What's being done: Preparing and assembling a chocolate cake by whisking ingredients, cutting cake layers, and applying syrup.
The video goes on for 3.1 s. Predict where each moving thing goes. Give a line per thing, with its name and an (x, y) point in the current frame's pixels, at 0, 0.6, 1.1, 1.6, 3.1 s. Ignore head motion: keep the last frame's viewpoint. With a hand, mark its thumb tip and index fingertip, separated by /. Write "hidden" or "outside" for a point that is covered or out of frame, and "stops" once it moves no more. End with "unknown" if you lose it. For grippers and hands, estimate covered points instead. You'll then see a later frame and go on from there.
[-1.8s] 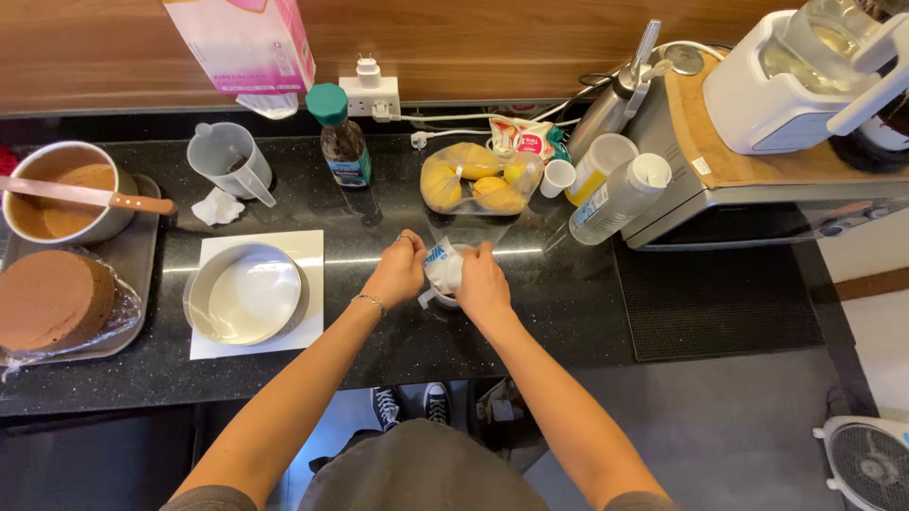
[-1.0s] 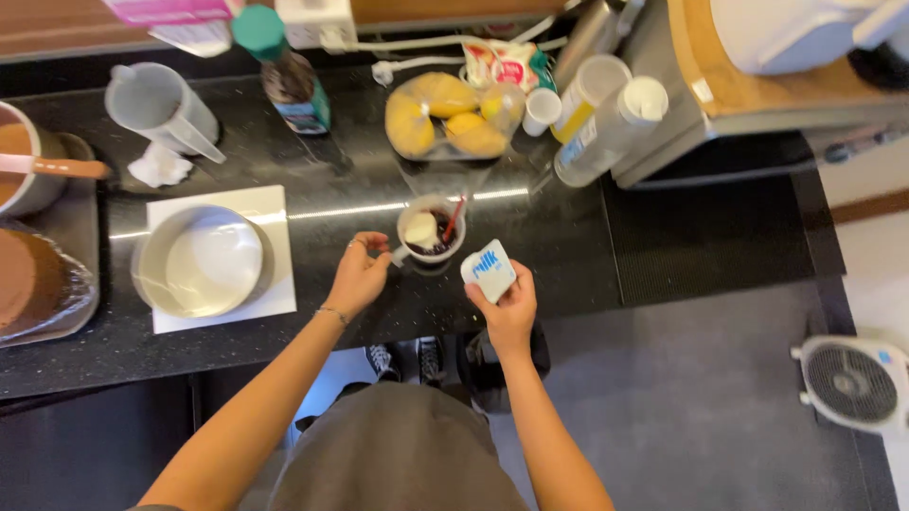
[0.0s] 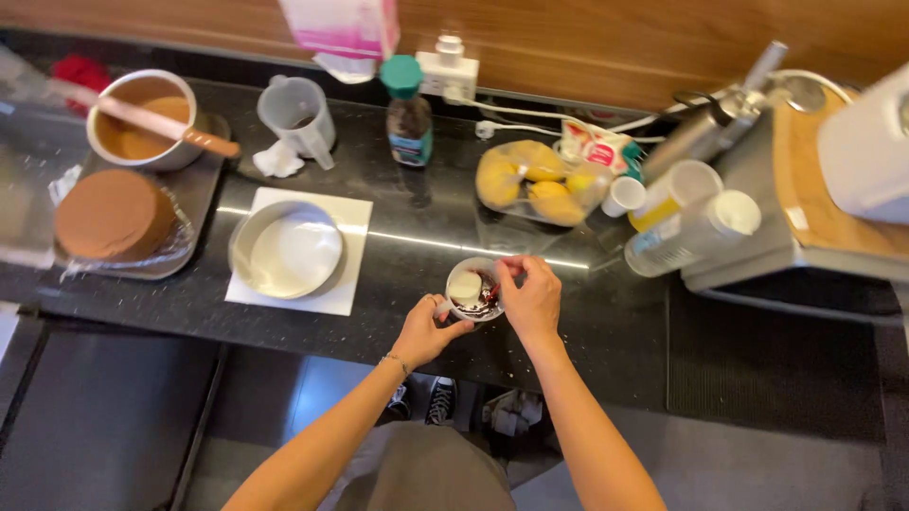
small clear measuring cup with dark mixture: (474, 290) (397, 284) (371, 269) (207, 232) (47, 239)
small red plastic spoon: (494, 291) (406, 288) (357, 278) (192, 239) (148, 139)
left hand: (473, 325)/(440, 321) (406, 319)/(375, 324) (383, 307)/(353, 313) (242, 265)/(218, 285) (102, 281)/(67, 303)
right hand: (495, 266)/(504, 264) (398, 286)/(405, 284) (384, 263)/(371, 272) (211, 202)/(206, 219) (174, 139)/(177, 141)

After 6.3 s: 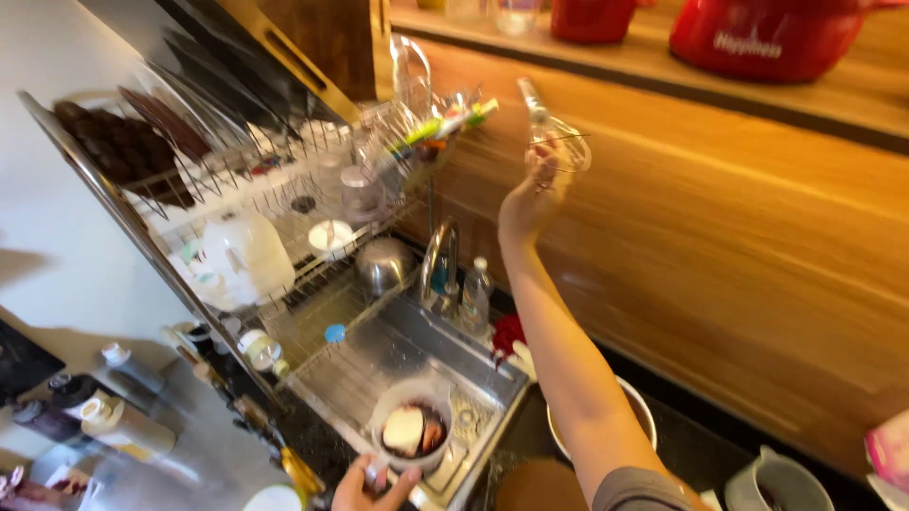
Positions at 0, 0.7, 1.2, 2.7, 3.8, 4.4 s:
small clear measuring cup with dark mixture: (412, 424) (582, 497) outside outside outside outside
metal whisk with red-tipped handle: (548, 131) outside outside outside outside outside
left hand: (418, 469)/(390, 478) outside outside outside outside outside
right hand: (556, 162)/(555, 141) outside outside outside outside outside

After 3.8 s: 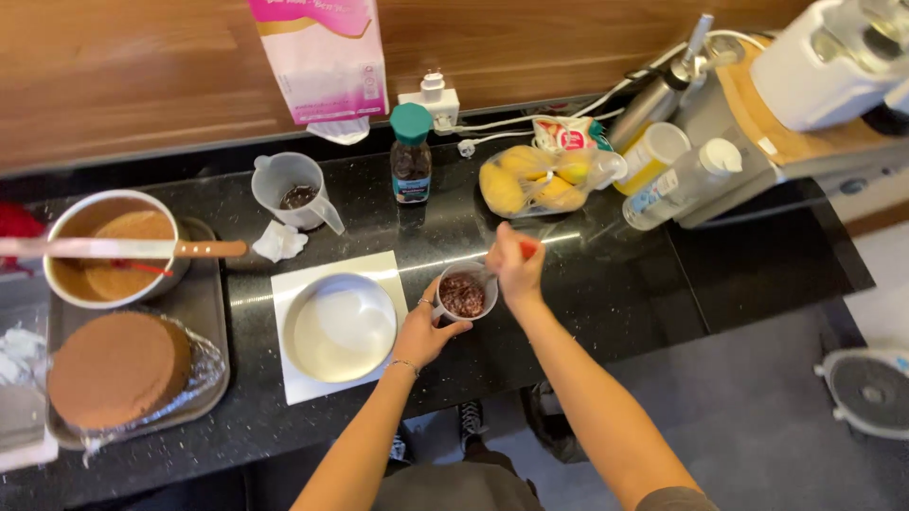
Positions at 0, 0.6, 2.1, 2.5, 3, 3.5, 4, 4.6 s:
metal whisk with red-tipped handle: (500, 265) (484, 269) (491, 256) (475, 264) (472, 272) (464, 278) (462, 276) (464, 257)
left hand: (473, 324)/(441, 277) (485, 320)/(443, 279) (479, 315)/(433, 281) (478, 317)/(431, 284) (478, 317)/(430, 285) (478, 314)/(426, 290) (447, 280)/(426, 247) (432, 239)/(424, 220)
right hand: (493, 234)/(495, 266) (469, 246)/(487, 275) (477, 231)/(493, 262) (461, 241)/(471, 262) (459, 244)/(471, 273) (461, 281)/(472, 275) (451, 242)/(429, 227) (493, 206)/(463, 190)

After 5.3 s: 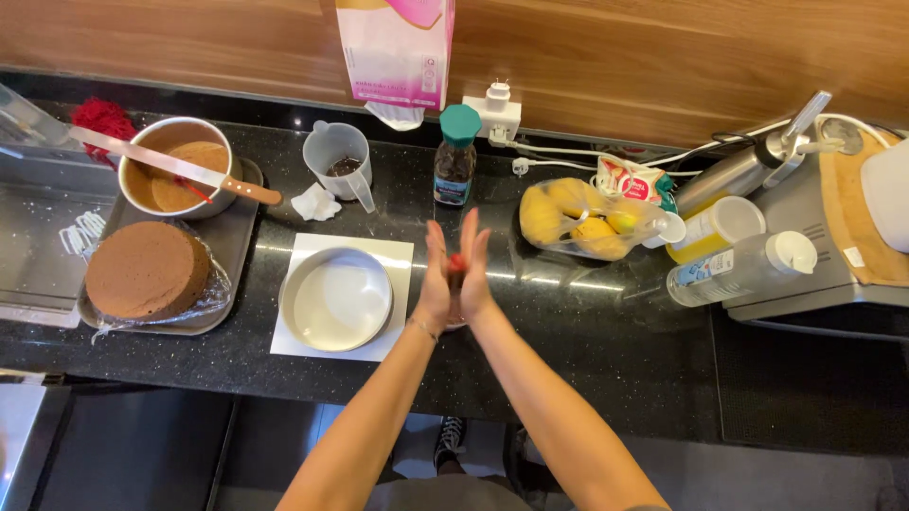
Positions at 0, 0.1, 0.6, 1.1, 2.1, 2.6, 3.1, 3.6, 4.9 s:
metal whisk with red-tipped handle: (456, 274) (442, 284) (432, 272) (447, 281) (447, 280) (451, 247) (442, 277) (463, 265) (447, 280)
left hand: (422, 232)/(426, 215) (414, 224)/(419, 207) (397, 226)/(419, 202) (405, 243)/(423, 219) (397, 212)/(406, 193) (382, 225)/(397, 201) (400, 214)/(421, 196) (426, 230)/(444, 208) (405, 217)/(421, 203)
right hand: (483, 235)/(468, 209) (479, 269)/(460, 239) (484, 284)/(452, 255) (488, 280)/(467, 248) (491, 266)/(468, 234) (482, 232)/(468, 203) (471, 253)/(451, 225) (489, 239)/(467, 214) (483, 254)/(457, 230)

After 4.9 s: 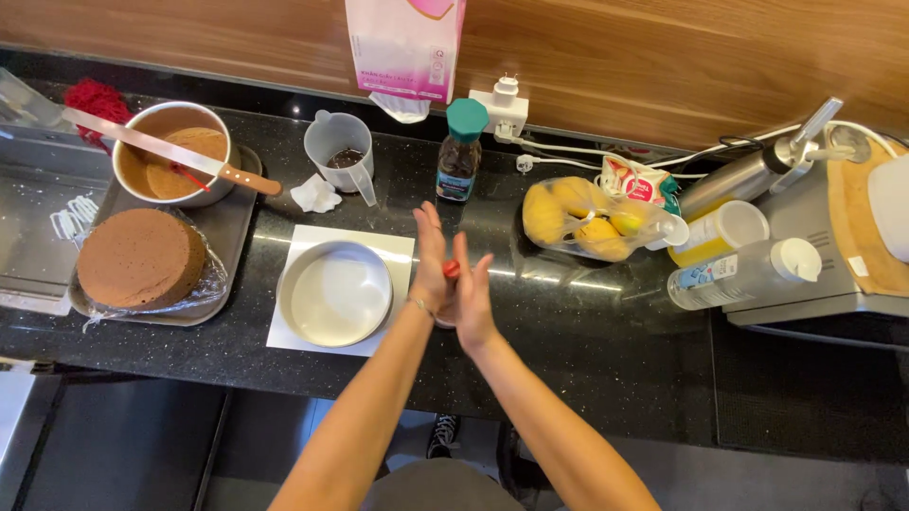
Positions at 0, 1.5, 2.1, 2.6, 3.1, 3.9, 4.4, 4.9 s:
small clear measuring cup with dark mixture: (449, 307) (454, 300) (467, 306) stops
metal whisk with red-tipped handle: (450, 277) (478, 289) (500, 298) (493, 281) (483, 280) (490, 278) (493, 283) (490, 299)
left hand: (410, 211)/(426, 198) (462, 335)/(434, 277) (474, 342)/(438, 287) (472, 275)/(481, 249) (454, 247)/(465, 222) (453, 254)/(467, 233) (431, 307)/(430, 280) (476, 341)/(438, 294)
right hand: (490, 253)/(463, 227) (483, 298)/(497, 291) (506, 292)/(533, 307) (474, 259)/(501, 280) (530, 247)/(499, 215) (505, 240)/(500, 212) (477, 280)/(485, 281) (484, 294)/(478, 301)

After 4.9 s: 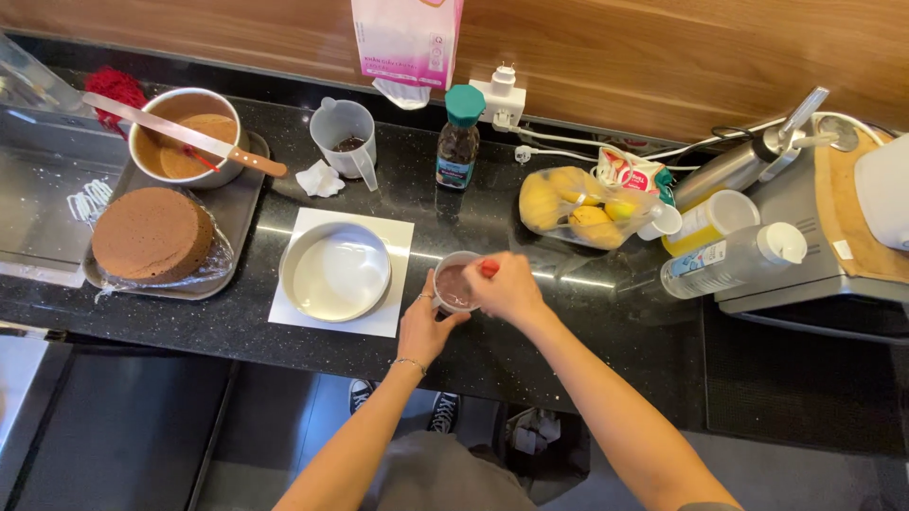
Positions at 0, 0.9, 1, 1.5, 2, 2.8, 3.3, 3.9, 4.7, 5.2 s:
small clear measuring cup with dark mixture: (459, 282) (455, 294) (451, 297) (312, 287) (82, 344) outside outside outside outside hidden
metal whisk with red-tipped handle: (479, 274) (489, 291) (489, 280) (370, 266) (55, 362) outside outside outside outside outside
left hand: (466, 318)/(430, 274) (446, 321)/(417, 274) (439, 324)/(409, 278) (330, 319)/(268, 279) (134, 373)/(42, 344) outside outside outside outside (99, 309)/(87, 303)
right hand: (472, 269)/(467, 277) (485, 276)/(478, 293) (493, 268)/(483, 277) (397, 237)/(382, 249) (30, 354)/(50, 356) outside outside outside outside (236, 190)/(238, 161)

